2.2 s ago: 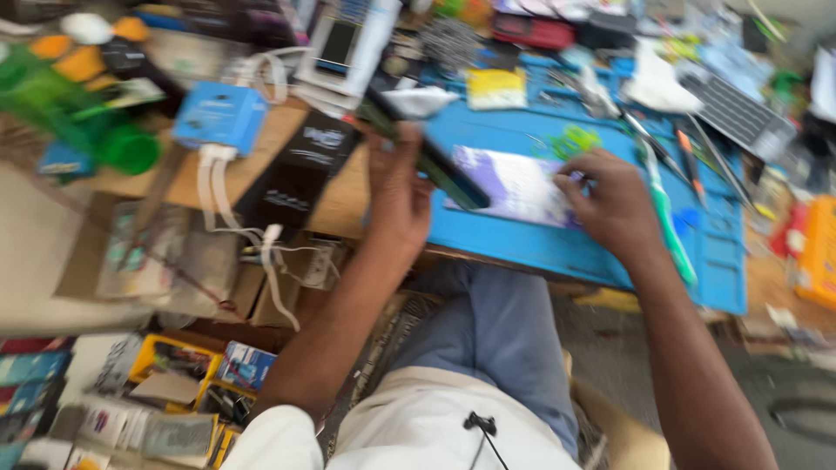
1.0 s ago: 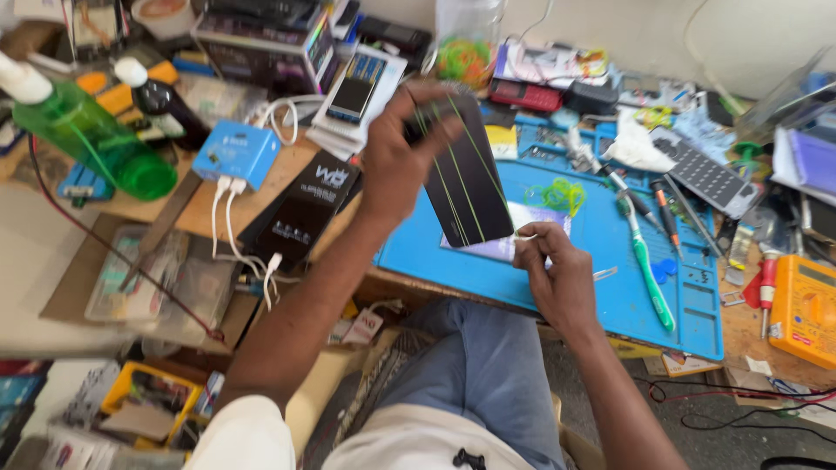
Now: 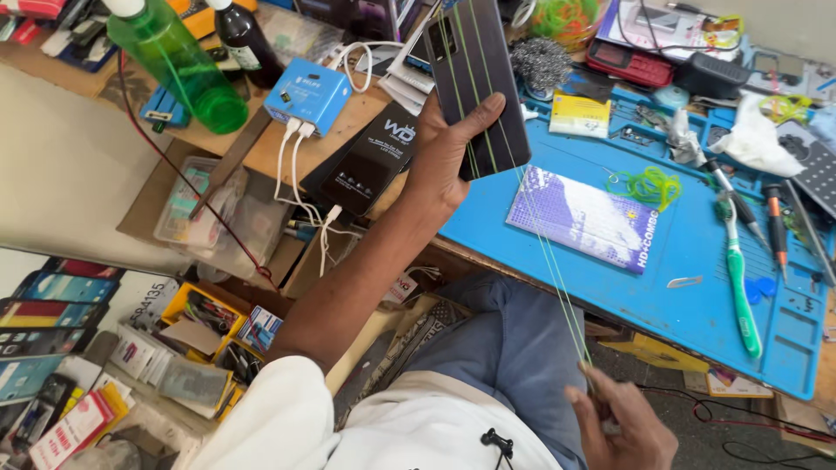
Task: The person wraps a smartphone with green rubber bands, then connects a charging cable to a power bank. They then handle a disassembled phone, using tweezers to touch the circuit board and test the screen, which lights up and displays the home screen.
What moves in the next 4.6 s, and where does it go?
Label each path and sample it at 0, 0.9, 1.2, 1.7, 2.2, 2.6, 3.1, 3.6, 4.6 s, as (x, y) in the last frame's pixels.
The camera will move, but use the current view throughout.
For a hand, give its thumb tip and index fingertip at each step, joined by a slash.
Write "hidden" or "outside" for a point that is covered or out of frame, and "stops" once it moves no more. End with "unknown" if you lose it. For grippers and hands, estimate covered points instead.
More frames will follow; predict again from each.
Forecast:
dark Vivo smartphone: (475, 86) (534, 136) (527, 219) (509, 150) (552, 255) (555, 246) (559, 250) (574, 277) (549, 280)
green rubber band: (538, 235) (563, 253) (622, 245) (537, 277) (606, 279) (603, 257) (575, 254) (591, 288) (570, 284)
left hand: (495, 104)/(479, 81) (553, 195)/(536, 143) (540, 253)/(529, 199) (518, 175)/(514, 151) (539, 281)/(526, 220) (537, 270)/(535, 232) (551, 293)/(554, 234) (554, 276)/(568, 234) (558, 164)/(558, 199)
right hand: (573, 392)/(588, 370) (761, 276)/(578, 212) (829, 281)/(622, 248) (678, 321)/(581, 287) outside/(625, 242) (817, 255)/(619, 225) (662, 209)/(660, 194) (707, 195)/(682, 190) (611, 212)/(597, 206)

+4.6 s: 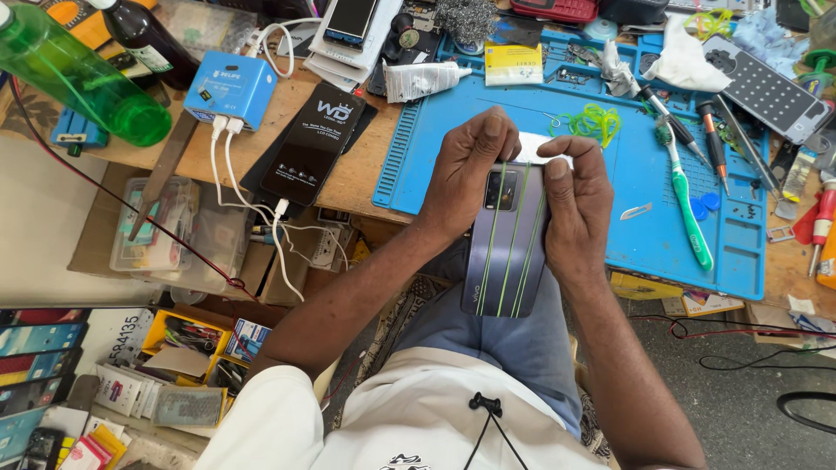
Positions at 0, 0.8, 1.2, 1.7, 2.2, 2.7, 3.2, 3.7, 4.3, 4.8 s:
dark Vivo smartphone: (507, 240) (468, 155) (452, 158) (464, 164) (461, 166) (413, 115) (521, 148) (502, 153) (528, 169) (519, 179)
green rubber band: (528, 240) (486, 152) (465, 145) (478, 153) (475, 154) (420, 118) hidden hidden (527, 188) (522, 200)
green rubber band: hidden hidden hidden hidden hidden hidden (697, 113) (561, 141) (572, 154) (561, 153)
left hand: (495, 119)/(505, 156) (449, 143)/(459, 125) (419, 143)/(452, 119) (424, 147)/(468, 125) (415, 148)/(472, 128) (366, 94)/(411, 79) (522, 145)/(529, 124) (532, 155)/(552, 123) (542, 148)/(560, 115) (565, 174)/(563, 131)
right hand: (557, 160)/(545, 157) (493, 242)/(516, 224) (494, 235)/(515, 220) (534, 217)/(557, 200) (537, 215)/(540, 206) (578, 138)/(574, 132) (692, 122)/(691, 118) (556, 163)/(570, 134) (576, 193)/(566, 220) (582, 186)/(559, 201)

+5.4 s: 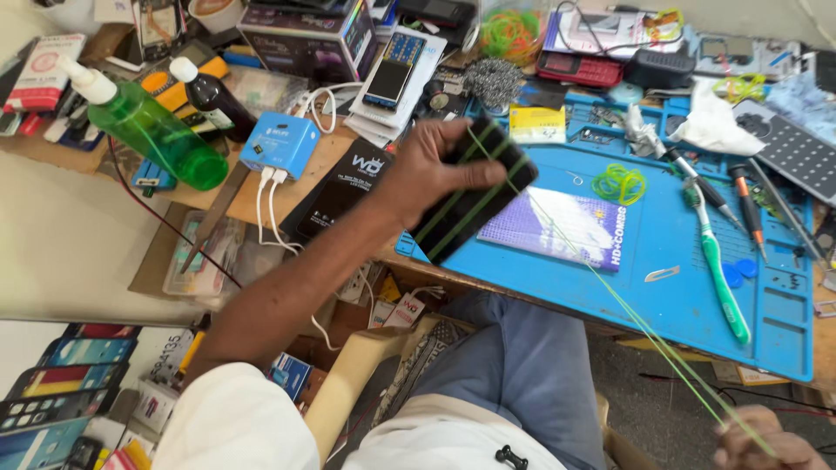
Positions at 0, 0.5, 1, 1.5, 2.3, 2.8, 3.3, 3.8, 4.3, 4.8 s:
dark Vivo smartphone: (470, 191) (507, 242) (486, 213) (537, 244) (480, 229) (527, 278) (490, 268) (515, 307) (543, 287) (550, 298)
green rubber band: (475, 209) (481, 222) (487, 235) (485, 241) (481, 250) (496, 274) (510, 298) (525, 321) (562, 291) (570, 297)
green rubber band: (607, 287) (579, 283) (552, 282) (591, 319) (534, 277) (576, 325) (543, 290) (549, 275) (550, 233) (544, 238)
left hand: (497, 175)/(497, 158) (556, 282)/(565, 251) (529, 225)/(531, 199) (570, 278)/(558, 244) (517, 242)/(508, 217) (546, 303)/(542, 268) (525, 300)/(523, 281) (545, 280)/(556, 247) (529, 236)/(536, 200) (509, 246)/(522, 211)
right hand: (692, 410)/(692, 405) (817, 313)/(604, 257) (565, 438)/(574, 380) (770, 410)/(650, 323) (539, 401)/(557, 362) (731, 409)/(627, 352) (573, 331)/(584, 283) (585, 303)/(586, 282) (571, 322)/(589, 283) (587, 314)/(585, 278)

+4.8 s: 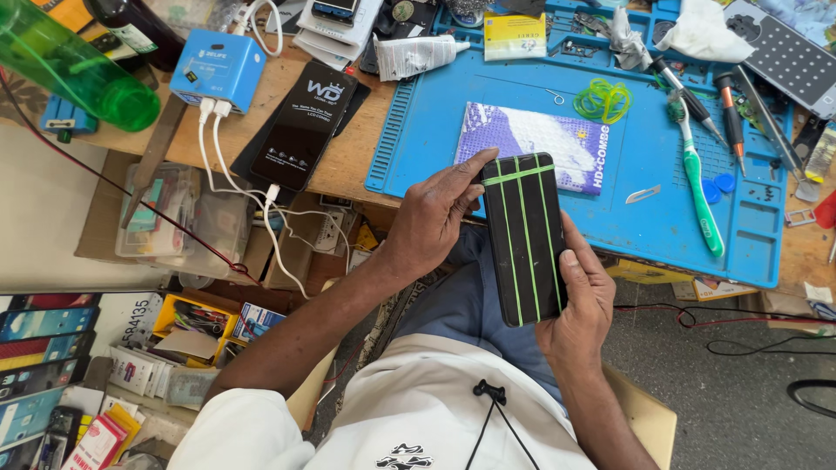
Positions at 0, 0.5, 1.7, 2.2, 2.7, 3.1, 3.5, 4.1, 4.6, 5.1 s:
dark Vivo smartphone: (526, 239) (515, 238) (503, 154) (509, 142) (511, 135) (515, 144) (498, 152) (446, 120) (526, 144) (531, 174)
green rubber band: (547, 236) (536, 232) (483, 149) hidden hidden hidden hidden hidden hidden hidden
green rubber band: (519, 174) (495, 174) (477, 227) (461, 213) (446, 199) (434, 187) (426, 197) (393, 188) (431, 206) (474, 226)
green rubber band: hidden hidden (688, 94) (611, 102) (570, 135) (572, 130) (553, 129) (569, 225) (592, 224) (569, 229)
left hand: (482, 187)/(495, 145) (467, 177)/(480, 149) (501, 115)/(517, 93) (525, 142)/(528, 127) (545, 128)/(564, 88) (551, 119)/(556, 94) (555, 152)/(550, 100) (488, 90)/(479, 63) (554, 170)/(524, 115) (564, 174)/(540, 134)
right hand: (565, 252)/(561, 214) (560, 249)/(554, 210) (700, 107)/(701, 96) (618, 132)/(625, 95) (568, 182)/(580, 158) (574, 178)/(558, 186) (562, 171)/(544, 176) (684, 347)/(651, 341) (795, 296)/(640, 214) (674, 291)/(608, 293)

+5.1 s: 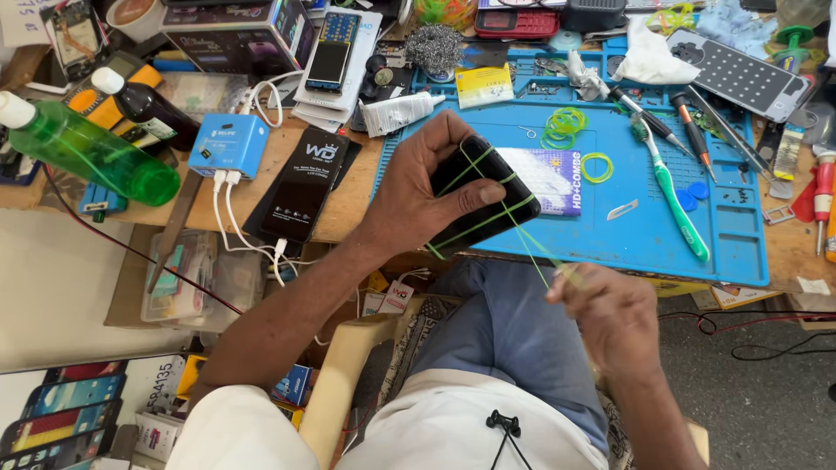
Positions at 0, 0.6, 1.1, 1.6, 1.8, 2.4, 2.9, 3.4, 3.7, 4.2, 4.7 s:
dark Vivo smartphone: (475, 198) (440, 217) (465, 212) (445, 241) (443, 247) (409, 163) (531, 90) (498, 80) (491, 60) (542, 81) (501, 95)
green rubber band: (434, 251) (376, 202) (424, 259) (375, 216) (380, 238) (356, 214) (402, 163) (438, 122) (441, 118) (442, 127) (444, 135)
green rubber band: (525, 242) (543, 245) (524, 251) (534, 269) (483, 281) (499, 240) (581, 94) (557, 72) (555, 85) (607, 93) (550, 110)
left hand: (500, 194)/(479, 162) (506, 252)/(498, 214) (485, 206)/(470, 179) (496, 277)/(495, 247) (504, 276)/(490, 244) (439, 153)/(430, 126) (555, 116)/(544, 74) (546, 66)/(536, 48) (527, 36)/(530, 20) (553, 103)/(542, 75) (541, 96)/(531, 70)
right hand: (636, 285)/(582, 295) (627, 289)/(527, 220) (638, 284)/(597, 282) (627, 227)/(507, 227) (485, 404)/(457, 307) (550, 348)/(540, 329) (746, 45)/(583, 76) (585, 123)/(567, 128) (569, 181)/(574, 169) (776, 80)/(604, 76) (550, 184)/(555, 168)

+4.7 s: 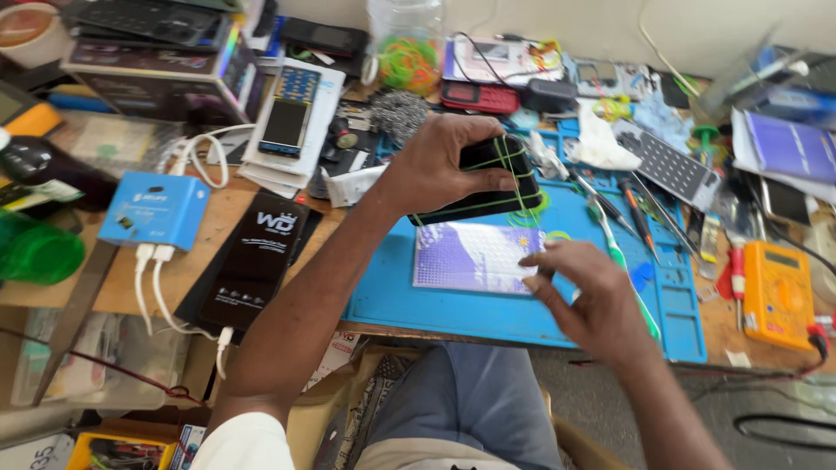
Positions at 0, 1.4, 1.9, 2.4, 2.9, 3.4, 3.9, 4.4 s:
dark Vivo smartphone: (475, 183) (463, 179) (509, 179) (468, 196) (475, 204) (489, 203) (518, 204) (518, 208)
green rubber band: (417, 218) (411, 230) (415, 205) (419, 179) (414, 196) (435, 255) (484, 269) (486, 274)
green rubber band: (522, 202) (538, 221) (558, 220) (550, 219) (545, 199) (529, 163) (548, 145) (549, 147)
left hand: (516, 190)/(504, 162) (495, 157)/(491, 134) (528, 197)/(520, 159) (537, 234)/(528, 212) (538, 225)/(532, 192) (533, 171)/(529, 130) (535, 147)/(510, 120) (529, 146)/(504, 131)
right hand: (523, 273)/(527, 257) (566, 283)/(574, 280) (724, 271)/(590, 209) (645, 179)/(536, 197) (579, 182)/(565, 186) (552, 203)/(561, 164) (554, 191)/(588, 135) (557, 189)/(587, 134)

